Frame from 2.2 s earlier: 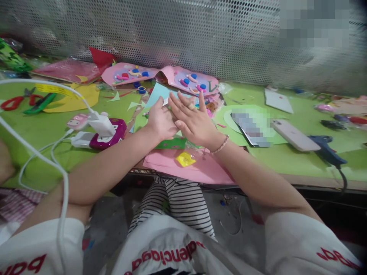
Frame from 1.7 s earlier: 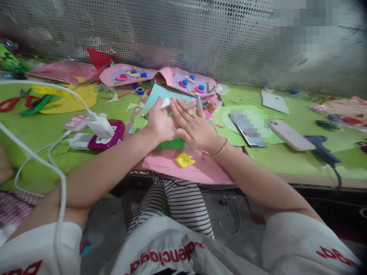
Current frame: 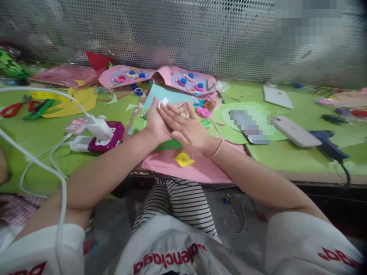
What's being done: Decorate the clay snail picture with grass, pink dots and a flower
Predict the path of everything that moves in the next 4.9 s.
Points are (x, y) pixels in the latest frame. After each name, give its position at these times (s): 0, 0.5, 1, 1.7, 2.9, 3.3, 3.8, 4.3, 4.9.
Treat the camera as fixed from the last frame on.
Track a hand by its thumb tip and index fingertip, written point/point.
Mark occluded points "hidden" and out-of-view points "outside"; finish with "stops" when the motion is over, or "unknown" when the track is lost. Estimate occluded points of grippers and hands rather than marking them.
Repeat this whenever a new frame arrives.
thin green clay strip: hidden hidden hidden hidden (175, 107) (171, 105) (160, 110) (170, 112) (180, 115)
right hand: (173, 130)/(162, 108) (173, 130)/(163, 107) (171, 132)/(162, 109) (171, 131)/(163, 106) (185, 111)/(176, 93) (184, 117)/(174, 95) (174, 134)/(162, 107) (175, 130)/(165, 105) (181, 107)/(179, 102)

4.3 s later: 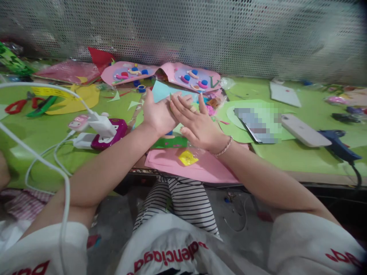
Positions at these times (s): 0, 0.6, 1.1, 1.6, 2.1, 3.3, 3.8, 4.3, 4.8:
thin green clay strip: (174, 109) (185, 112) (185, 110) (182, 127) (178, 130) stops
left hand: (149, 87)/(185, 90) (168, 86)/(196, 97) (167, 81)/(193, 95) (156, 75)/(173, 85) (157, 76)/(175, 88) (155, 74)/(175, 87) (158, 76)/(175, 89) (158, 75)/(174, 88) (175, 92)/(177, 99)
right hand: (180, 128)/(170, 102) (186, 104)/(184, 99) (184, 106)/(187, 106) (177, 120)/(178, 119) (176, 123)/(177, 122) (178, 120)/(175, 118) (180, 120)/(175, 120) (187, 120)/(174, 117) (183, 123)/(177, 123)

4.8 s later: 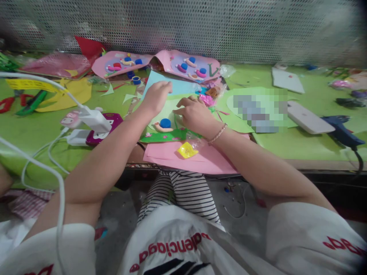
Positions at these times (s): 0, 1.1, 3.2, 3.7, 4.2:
left hand: (171, 81)/(173, 90) (175, 90)/(173, 105) unknown
right hand: (181, 115)/(175, 116) (180, 117)/(177, 118) (187, 116)/(177, 119) (184, 122)/(178, 125) (185, 127)/(180, 130)

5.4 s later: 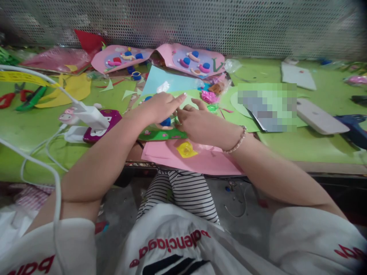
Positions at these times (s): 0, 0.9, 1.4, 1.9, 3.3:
right hand: (187, 127)/(181, 129) (189, 122)/(184, 127) (184, 121)/(182, 124) (184, 116)/(186, 118) (184, 114)/(180, 114)

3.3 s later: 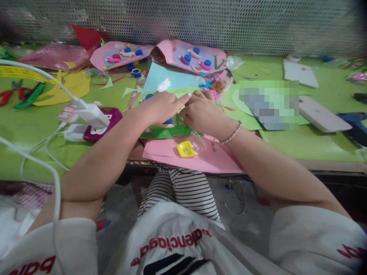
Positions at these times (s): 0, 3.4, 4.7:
left hand: (191, 94)/(172, 115) (175, 97)/(173, 107) (157, 68)/(160, 76)
right hand: (186, 112)/(181, 112) (179, 103)/(179, 107) (187, 113)/(180, 116)

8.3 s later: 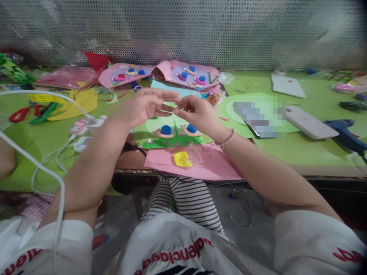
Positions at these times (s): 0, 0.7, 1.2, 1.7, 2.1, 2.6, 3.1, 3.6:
left hand: (164, 104)/(178, 97) (162, 96)/(182, 100) (156, 91)/(161, 93) (169, 124)/(177, 125) (167, 124)/(175, 123) (169, 130)/(171, 128) (167, 127)/(172, 124) (168, 130)/(176, 119)
right hand: (173, 112)/(178, 109) (179, 107)/(178, 112) unknown

